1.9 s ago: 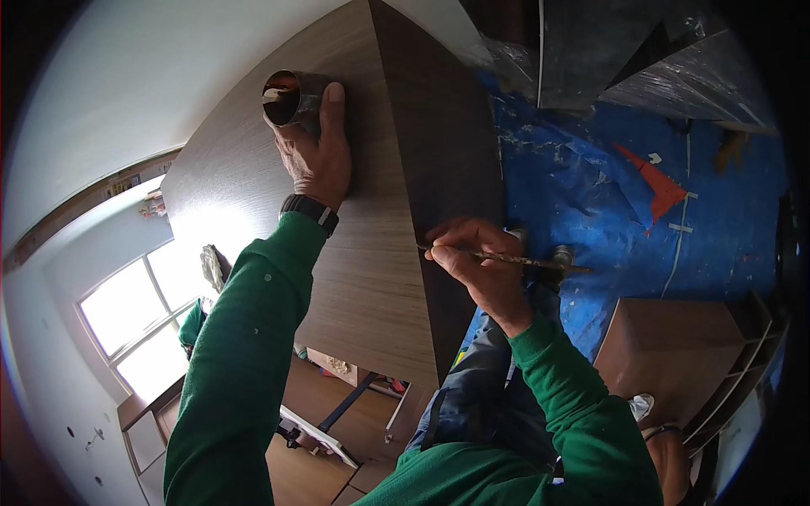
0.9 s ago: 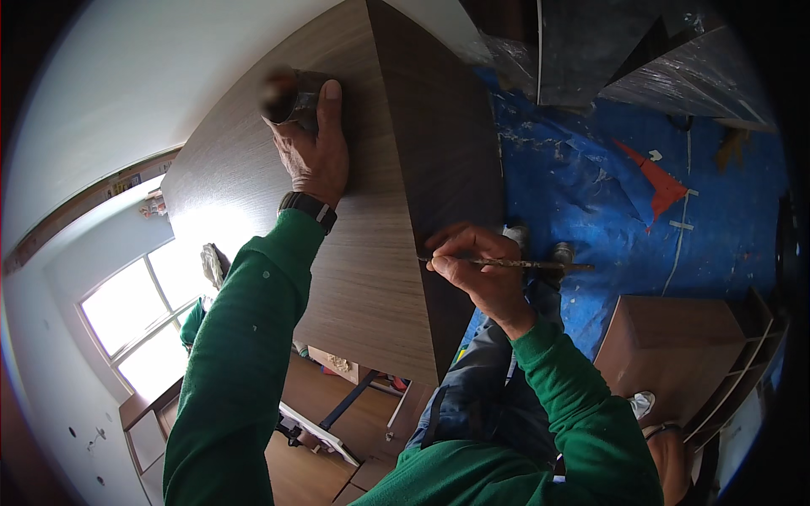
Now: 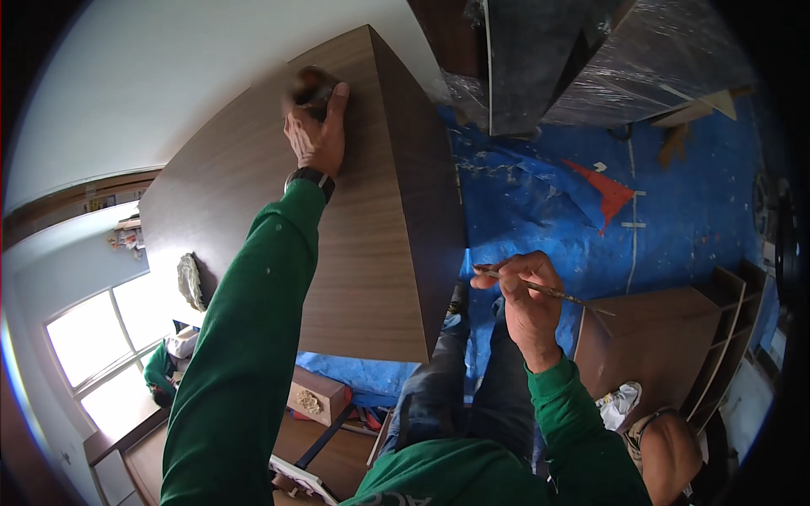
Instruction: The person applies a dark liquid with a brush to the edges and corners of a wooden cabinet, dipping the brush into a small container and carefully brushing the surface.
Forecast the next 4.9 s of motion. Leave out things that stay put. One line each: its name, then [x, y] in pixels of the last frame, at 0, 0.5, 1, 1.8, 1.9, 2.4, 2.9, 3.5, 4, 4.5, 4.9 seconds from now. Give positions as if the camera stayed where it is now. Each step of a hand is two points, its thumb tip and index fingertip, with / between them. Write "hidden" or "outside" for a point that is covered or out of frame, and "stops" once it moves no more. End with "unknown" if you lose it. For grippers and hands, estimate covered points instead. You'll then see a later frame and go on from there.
small metal can: [313, 95] [386, 268] [364, 384] [383, 372] [381, 351] [314, 132] [306, 135] stops
thin paintbrush: [542, 290] [520, 439] [462, 476] [476, 474] [483, 469] [518, 339] [478, 247] [474, 238] stops
left hand: [347, 86]/[314, 86] [404, 289]/[377, 234] [390, 390]/[352, 368] [403, 375]/[378, 355] [401, 360]/[372, 329] [349, 132]/[311, 131] [344, 126]/[299, 129] stops
right hand: [499, 279]/[504, 269] [490, 427]/[499, 404] [402, 436]/[411, 433] [427, 439]/[436, 441] [439, 441]/[447, 435] [474, 318]/[479, 308] [422, 233]/[427, 225] [419, 226]/[423, 224] [419, 225]/[423, 223] [419, 233]/[423, 231] [418, 227]/[422, 223]

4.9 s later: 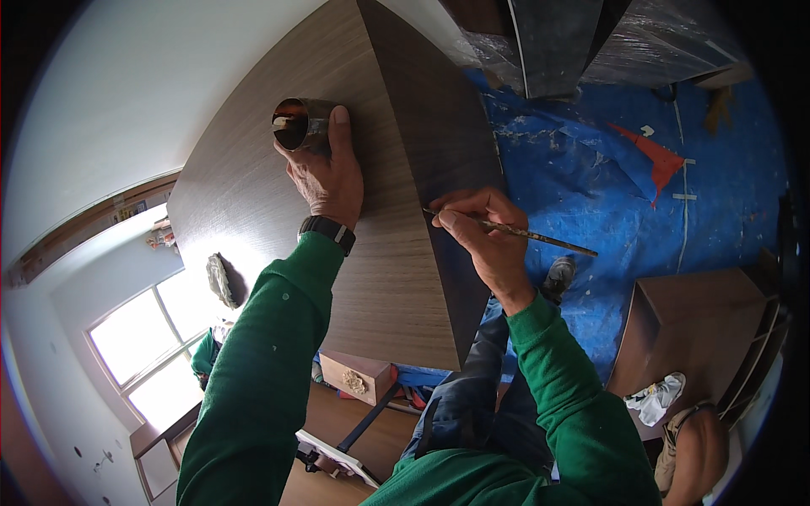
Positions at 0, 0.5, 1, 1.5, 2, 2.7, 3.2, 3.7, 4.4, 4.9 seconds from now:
thin paintbrush: [510, 230] [511, 233] [513, 239] [514, 243] [513, 246] [517, 255] [513, 253] [514, 253] [517, 263] [516, 263]
right hand: [443, 217]/[448, 212] [444, 224]/[448, 220] [447, 229]/[451, 226] [446, 236]/[450, 233] [448, 237]/[451, 233] [448, 250]/[452, 244] [446, 245]/[450, 240] [447, 243]/[451, 238] [449, 260]/[454, 256] [450, 257]/[453, 251]

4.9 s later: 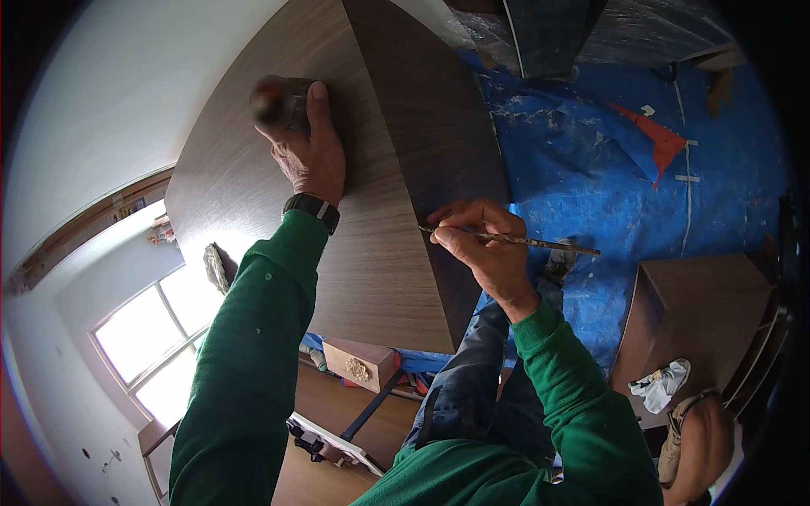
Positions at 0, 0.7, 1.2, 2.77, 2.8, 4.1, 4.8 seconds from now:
thin paintbrush: [510, 239] [510, 247] [513, 250] [515, 264] [515, 265] [515, 270] [517, 274]
right hand: [440, 234]/[443, 228] [441, 239]/[444, 233] [441, 247]/[446, 243] [445, 263]/[450, 257] [445, 264]/[450, 258] [446, 269]/[451, 264] [447, 275]/[452, 269]

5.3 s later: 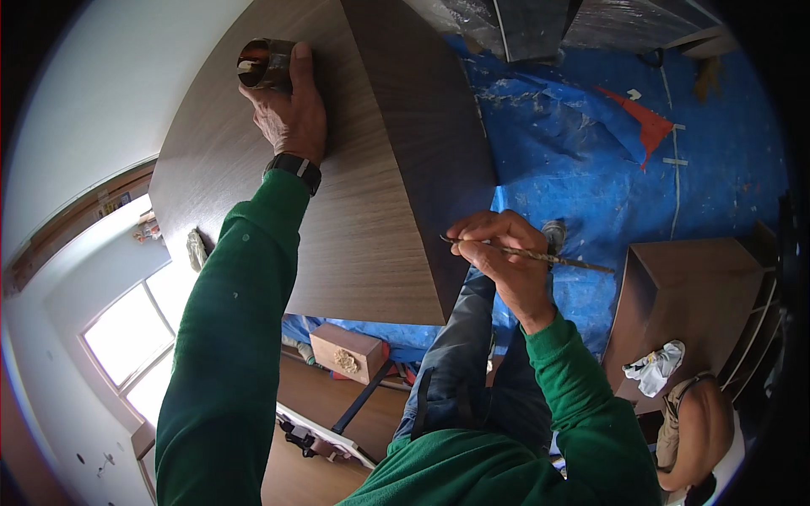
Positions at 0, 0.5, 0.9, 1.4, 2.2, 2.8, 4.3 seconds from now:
small metal can: [266, 66] [269, 98] [428, 332] [414, 398] [335, 205] [290, 99] [288, 101]
thin paintbrush: [528, 254] [592, 381] [522, 485] [494, 477] [545, 455] [555, 303] [506, 238]
left hand: [305, 46]/[258, 61] [292, 88]/[282, 78] [449, 344]/[416, 301] [435, 395]/[411, 405] [378, 218]/[330, 182] [330, 81]/[279, 94] [333, 82]/[281, 94]
right hand: [463, 247]/[468, 240] [535, 361]/[546, 348] [488, 458]/[500, 456] [439, 437]/[453, 440] [512, 434]/[520, 419] [499, 284]/[501, 272] [437, 228]/[440, 225]

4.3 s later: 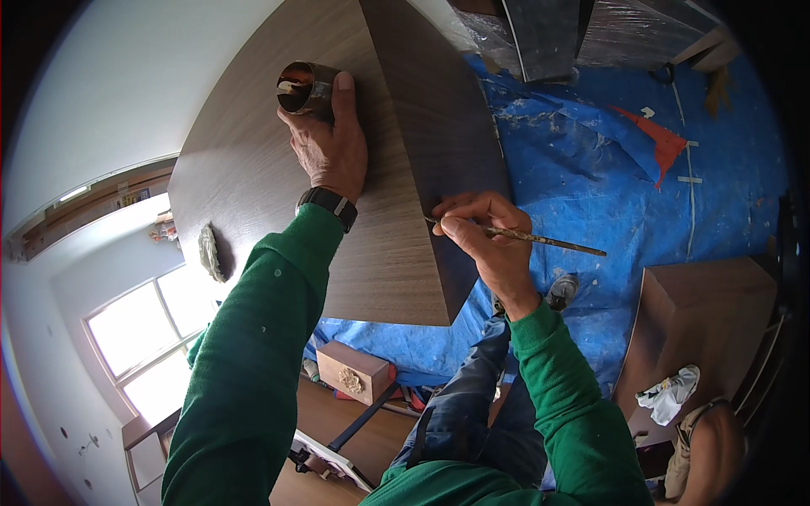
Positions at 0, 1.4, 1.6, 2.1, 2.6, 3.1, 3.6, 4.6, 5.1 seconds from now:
thin paintbrush: [516, 235] [518, 238] [519, 242] [518, 245] [520, 246] [518, 252] [522, 258] [521, 265] [521, 267]
right hand: [445, 223]/[448, 220] [446, 229]/[447, 226] [448, 234]/[449, 231] [449, 233]/[450, 228] [448, 237]/[451, 234] [449, 243]/[451, 239] [450, 252]/[452, 250] [452, 257]/[454, 254] [449, 259]/[452, 256]

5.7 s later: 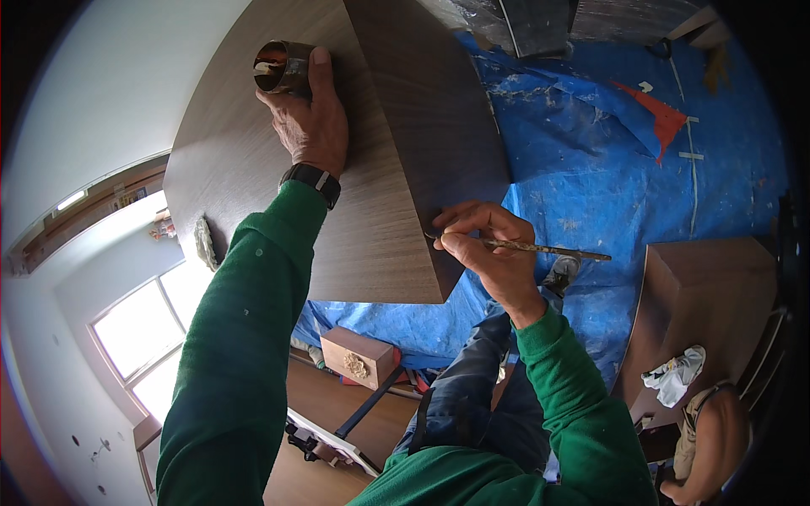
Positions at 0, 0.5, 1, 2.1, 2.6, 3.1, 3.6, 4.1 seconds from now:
thin paintbrush: [518, 245] [520, 252] [519, 252] [521, 263] [520, 265] [523, 272] stops
right hand: [445, 240]/[448, 237] [444, 250]/[448, 245] [444, 249]/[447, 245] [447, 261]/[451, 256] [447, 262]/[450, 256] [449, 274]/[452, 268] [447, 269]/[451, 263] [453, 275]/[455, 269]

